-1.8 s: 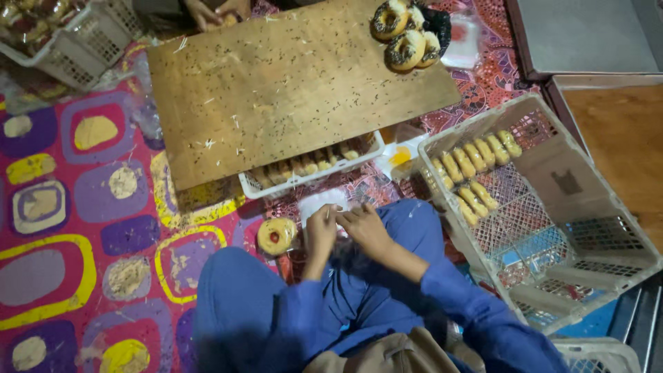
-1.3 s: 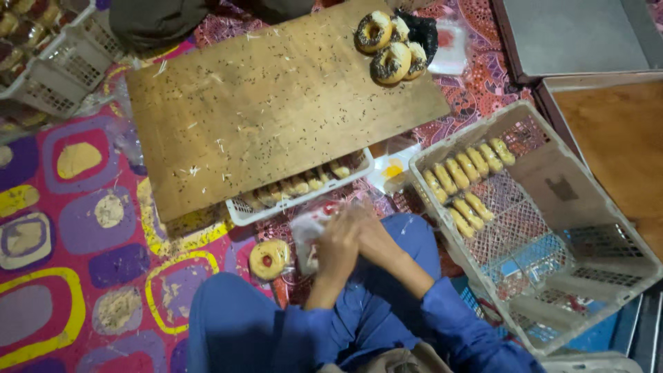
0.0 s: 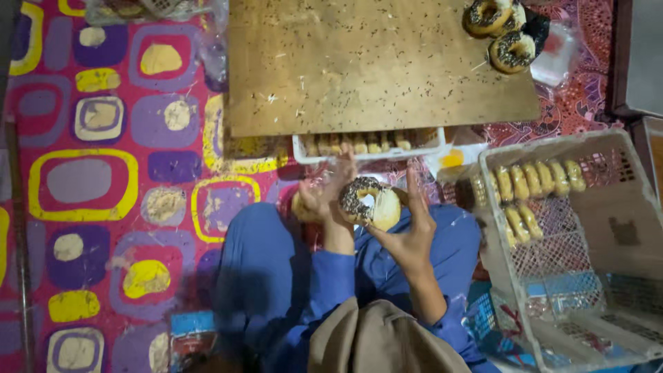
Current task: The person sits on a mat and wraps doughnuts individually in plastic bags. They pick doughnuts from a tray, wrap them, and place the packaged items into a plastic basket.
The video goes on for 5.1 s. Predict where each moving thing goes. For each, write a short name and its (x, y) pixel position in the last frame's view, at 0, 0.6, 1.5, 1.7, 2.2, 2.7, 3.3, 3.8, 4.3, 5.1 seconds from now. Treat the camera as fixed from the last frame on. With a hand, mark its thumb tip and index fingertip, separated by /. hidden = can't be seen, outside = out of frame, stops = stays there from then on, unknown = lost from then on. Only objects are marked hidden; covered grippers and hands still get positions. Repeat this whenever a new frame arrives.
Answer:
chocolate sprinkle and cheese doughnut: (370, 204) (333, 193) (340, 242) (341, 256) (282, 246) (281, 266) (285, 227) (304, 209) stops
chocolate sprinkle and cheese doughnut: (512, 52) (512, 52) (512, 52) (512, 52) (512, 52) (512, 52) (512, 52) (512, 52) (512, 52) (423, 135)
clear plastic bag with red logo: (329, 184) (327, 187) (357, 268) (342, 263) (280, 245) (277, 259) (286, 230) (304, 209) stops
clear plastic bag with red logo: hidden hidden hidden hidden hidden hidden hidden (350, 201) (419, 188) (310, 176)
left hand: (297, 180)/(328, 153) (322, 196)/(343, 171) (359, 273)/(358, 263) (328, 285)/(330, 275) (251, 223)/(254, 223) (248, 230)/(251, 231) (274, 237)/(265, 243) (329, 217)/(315, 192) (410, 190)/(408, 179) (291, 167)/(301, 161)
right hand: (368, 223)/(414, 173) (359, 227)/(391, 186) (364, 278)/(368, 267) (374, 245)/(373, 239) (305, 222)/(310, 222) (289, 227)/(292, 233) (301, 236)/(309, 244) (355, 204)/(357, 197) (402, 199)/(415, 164) (425, 151)/(453, 96)

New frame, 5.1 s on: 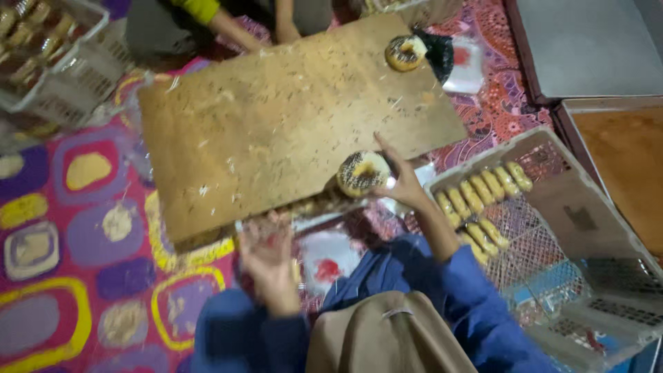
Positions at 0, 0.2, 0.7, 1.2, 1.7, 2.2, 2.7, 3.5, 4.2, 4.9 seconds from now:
chocolate sprinkle and cheese doughnut: (364, 174) (352, 235) (311, 275) (306, 268) (304, 293) (295, 273) (337, 364) outside (246, 334) (267, 273)
clear plastic bag with red logo: (265, 240) (276, 244) (295, 270) (301, 255) (292, 303) (288, 280) outside outside (244, 341) (266, 275)
left hand: (243, 237)/(252, 228) (248, 241)/(261, 230) (274, 267)/(281, 240) (287, 267)/(299, 243) (295, 305)/(287, 257) (302, 287)/(304, 264) (330, 343)/(320, 336) outside (229, 348)/(230, 353) (268, 256)/(271, 253)
right hand: (369, 190)/(380, 133) (347, 262)/(366, 201) (300, 311)/(317, 253) (296, 312)/(317, 254) (312, 319)/(341, 261) (319, 317)/(331, 283) (354, 328)/(344, 311) (351, 271)/(323, 241) (270, 328)/(277, 331) (267, 270)/(298, 245)

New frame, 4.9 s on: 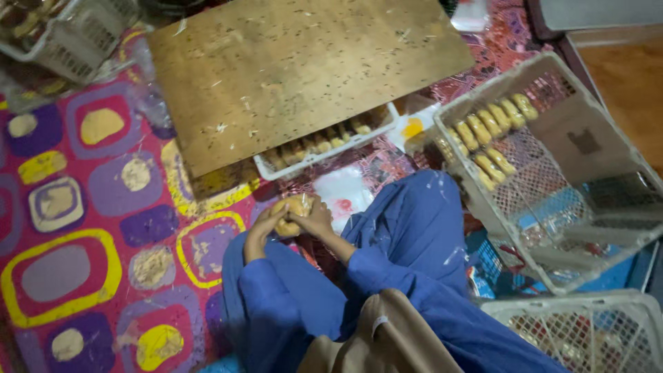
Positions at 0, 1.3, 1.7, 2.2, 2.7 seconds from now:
chocolate sprinkle and cheese doughnut: (296, 210) (554, 144) (521, 141) (528, 139) (536, 138)
chocolate sprinkle and cheese doughnut: (287, 220) (575, 134) (535, 133) (547, 136) (548, 130)
wrapped doughnut with red label: hidden (535, 153) (507, 152) (516, 149) (525, 146)
clear plastic bag with red logo: (296, 210) (554, 144) (521, 141) (528, 139) (536, 138)
clear plastic bag with red logo: (287, 220) (575, 134) (535, 133) (547, 136) (548, 130)
left hand: (287, 204)/(289, 203) (439, 197)/(417, 165) (312, 217)/(303, 207) (318, 226)/(314, 218) (313, 231)/(309, 223)
right hand: (287, 216)/(315, 193) (523, 162)/(556, 135) (508, 143)/(529, 127) (506, 141)/(516, 138) (488, 152)/(501, 139)

